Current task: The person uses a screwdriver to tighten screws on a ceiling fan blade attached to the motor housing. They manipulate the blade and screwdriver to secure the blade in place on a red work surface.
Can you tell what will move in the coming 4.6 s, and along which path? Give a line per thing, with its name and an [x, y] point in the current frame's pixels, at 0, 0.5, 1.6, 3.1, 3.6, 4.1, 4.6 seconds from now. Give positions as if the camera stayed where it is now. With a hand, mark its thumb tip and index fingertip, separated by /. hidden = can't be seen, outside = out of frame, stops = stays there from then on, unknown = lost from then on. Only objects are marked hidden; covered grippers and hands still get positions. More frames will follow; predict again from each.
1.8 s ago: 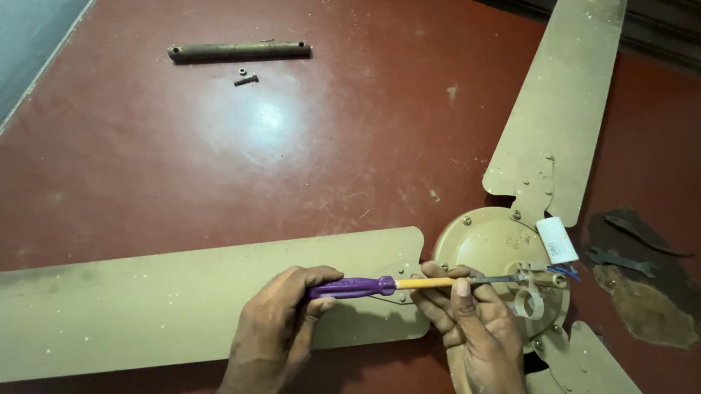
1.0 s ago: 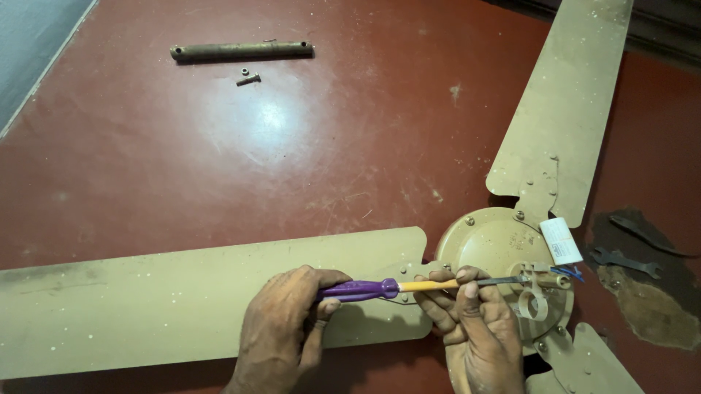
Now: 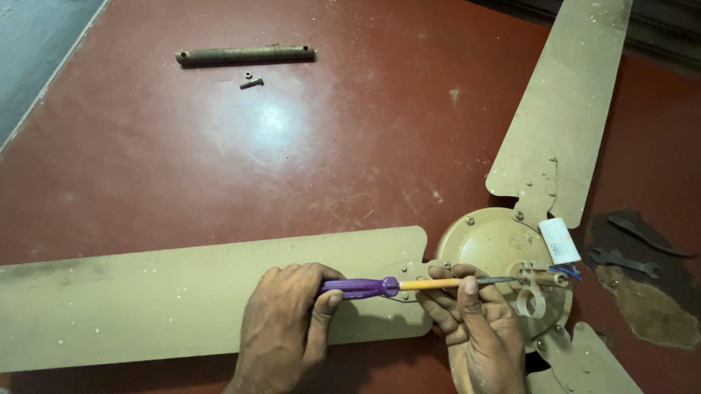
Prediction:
left hand: [342, 286]/[333, 289] [339, 291]/[333, 260] [327, 284]/[330, 260] [324, 299]/[326, 261] [326, 293]/[325, 261] [315, 290]/[320, 255] [317, 289]/[319, 257]
right hand: [472, 281]/[454, 271] [472, 281]/[452, 266] [466, 277]/[442, 266] [460, 280]/[439, 269] [460, 282]/[444, 262] [461, 281]/[447, 267] [460, 281]/[446, 271]

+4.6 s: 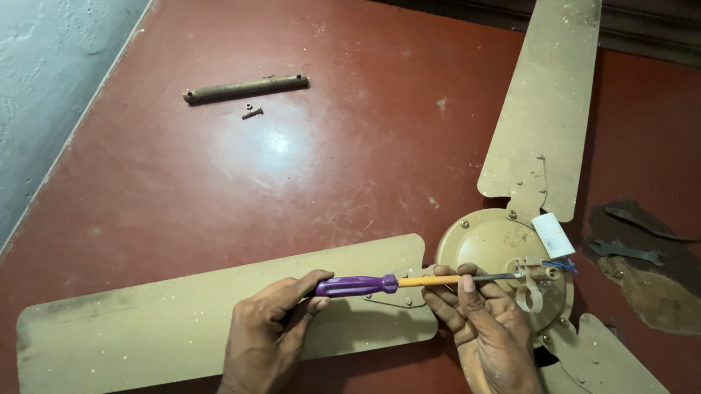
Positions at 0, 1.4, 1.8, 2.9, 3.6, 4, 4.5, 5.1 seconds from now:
right hand: [470, 282]/[456, 273] [465, 282]/[452, 276] [465, 281]/[451, 274] [466, 283]/[452, 274] [466, 283]/[452, 269] [467, 283]/[455, 274] [468, 284]/[454, 278] [456, 290]/[441, 277]

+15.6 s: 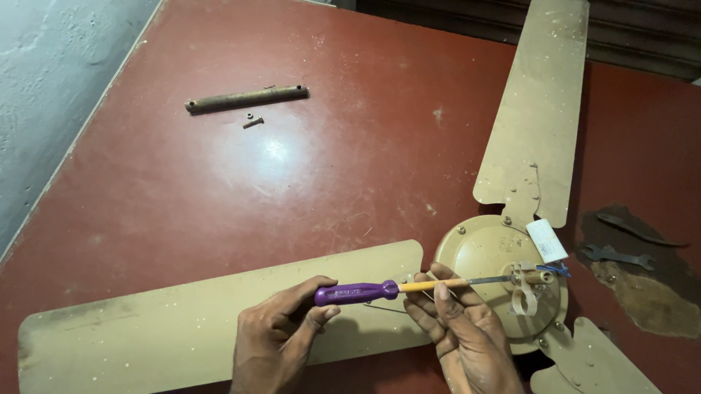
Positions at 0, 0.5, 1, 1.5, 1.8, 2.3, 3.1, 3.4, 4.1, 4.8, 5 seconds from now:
left hand: [335, 309]/[330, 274] [335, 310]/[327, 266] [333, 305]/[327, 272] [334, 305]/[329, 267] [334, 300]/[326, 272] [340, 306]/[325, 261] [342, 309]/[326, 271] [337, 307]/[328, 272] [340, 305]/[327, 266] [339, 300]/[327, 279] [341, 309]/[326, 267]

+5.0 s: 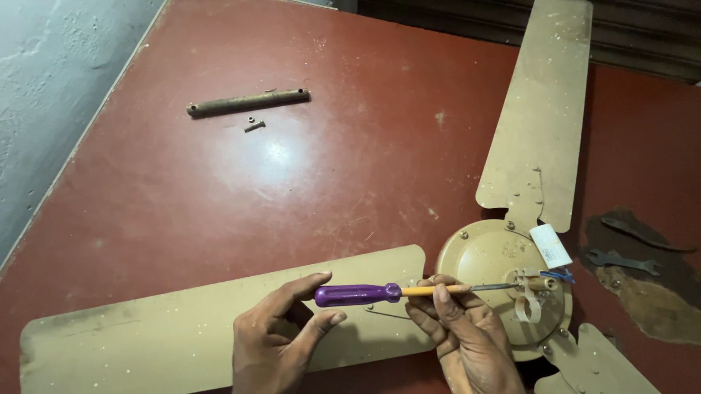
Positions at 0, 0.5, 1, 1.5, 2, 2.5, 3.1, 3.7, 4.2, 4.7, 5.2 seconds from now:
left hand: [338, 315]/[324, 272] [337, 307]/[323, 282] [338, 311]/[324, 271] [340, 304]/[324, 279] [334, 308]/[326, 274] [336, 307]/[324, 282] [338, 311]/[325, 280] [345, 309]/[330, 272] [340, 309]/[328, 278] [339, 310]/[328, 286] [342, 312]/[326, 277]

